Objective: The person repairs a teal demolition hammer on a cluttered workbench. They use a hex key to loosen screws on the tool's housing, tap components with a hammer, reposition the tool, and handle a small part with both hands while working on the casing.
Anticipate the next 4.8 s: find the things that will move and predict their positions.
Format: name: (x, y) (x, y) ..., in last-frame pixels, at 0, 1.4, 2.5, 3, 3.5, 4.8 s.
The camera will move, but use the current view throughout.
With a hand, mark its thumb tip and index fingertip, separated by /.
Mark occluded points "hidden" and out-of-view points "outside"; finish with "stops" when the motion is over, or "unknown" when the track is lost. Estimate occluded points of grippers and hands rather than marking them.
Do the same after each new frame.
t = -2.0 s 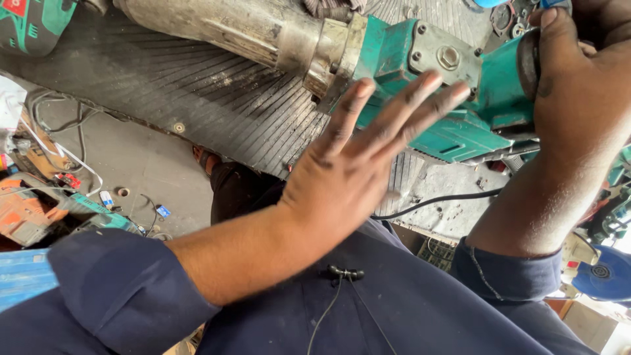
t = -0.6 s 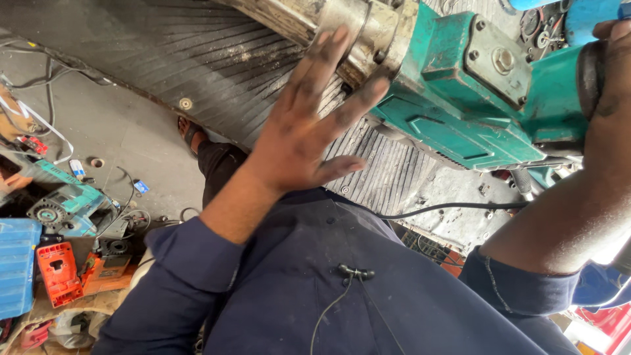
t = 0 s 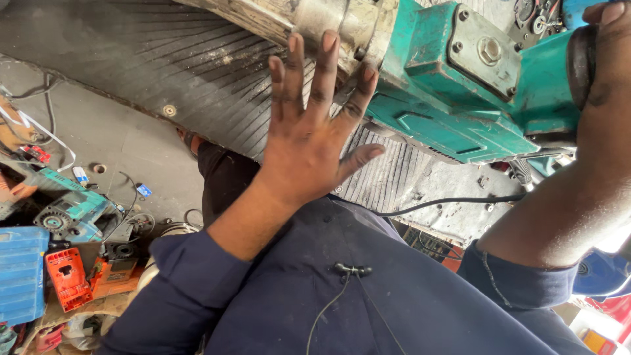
teal demolition hammer: (409, 51) hidden hidden hidden (372, 80) (369, 105)
pink rag: outside outside outside outside outside (369, 142)
left hand: (386, 149)/(375, 72) (370, 117)/(417, 36) (337, 137)/(381, 91) (345, 138)/(387, 87) (266, 130)/(303, 106) (349, 117)/(410, 129)

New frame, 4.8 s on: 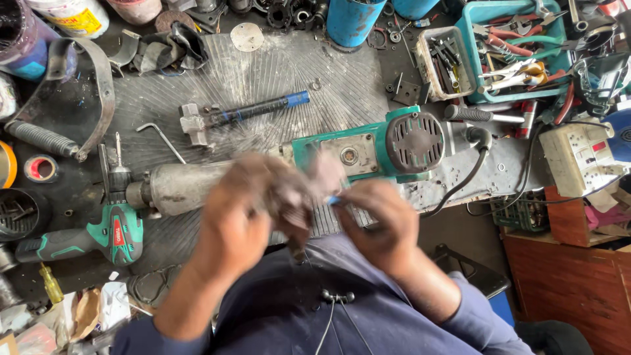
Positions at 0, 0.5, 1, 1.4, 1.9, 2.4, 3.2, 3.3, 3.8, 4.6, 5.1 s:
pink rag: (301, 192) (292, 249) (215, 126) stops
small blue connector with wires: (333, 200) (308, 225) (289, 243) (251, 273) (278, 267) (354, 251) (373, 276) (365, 278) (319, 297) (291, 320) (278, 322)
small white plastic piece: (113, 275) (113, 275) (115, 277) (115, 279) (120, 276) (342, 258) (359, 278) (353, 278) (312, 308) (281, 324) (268, 333)
left hand: (266, 196)/(288, 183) (263, 262)/(255, 249) (100, 270)/(88, 260) (116, 280)/(105, 279) (124, 273)/(115, 276) (342, 267)/(330, 255) (355, 282)/(354, 277) (350, 284)/(350, 279) (313, 316)/(302, 318) (285, 330)/(276, 319) (277, 349)/(258, 331)
right hand: (342, 208)/(345, 200) (306, 253)/(301, 242) (293, 249)/(292, 239) (258, 279)/(255, 269) (285, 273)/(282, 264) (363, 254)/(358, 245) (381, 273)/(377, 270) (375, 275)/(371, 273) (326, 293)/(320, 286) (300, 320)/(296, 312) (287, 327)/(282, 318)

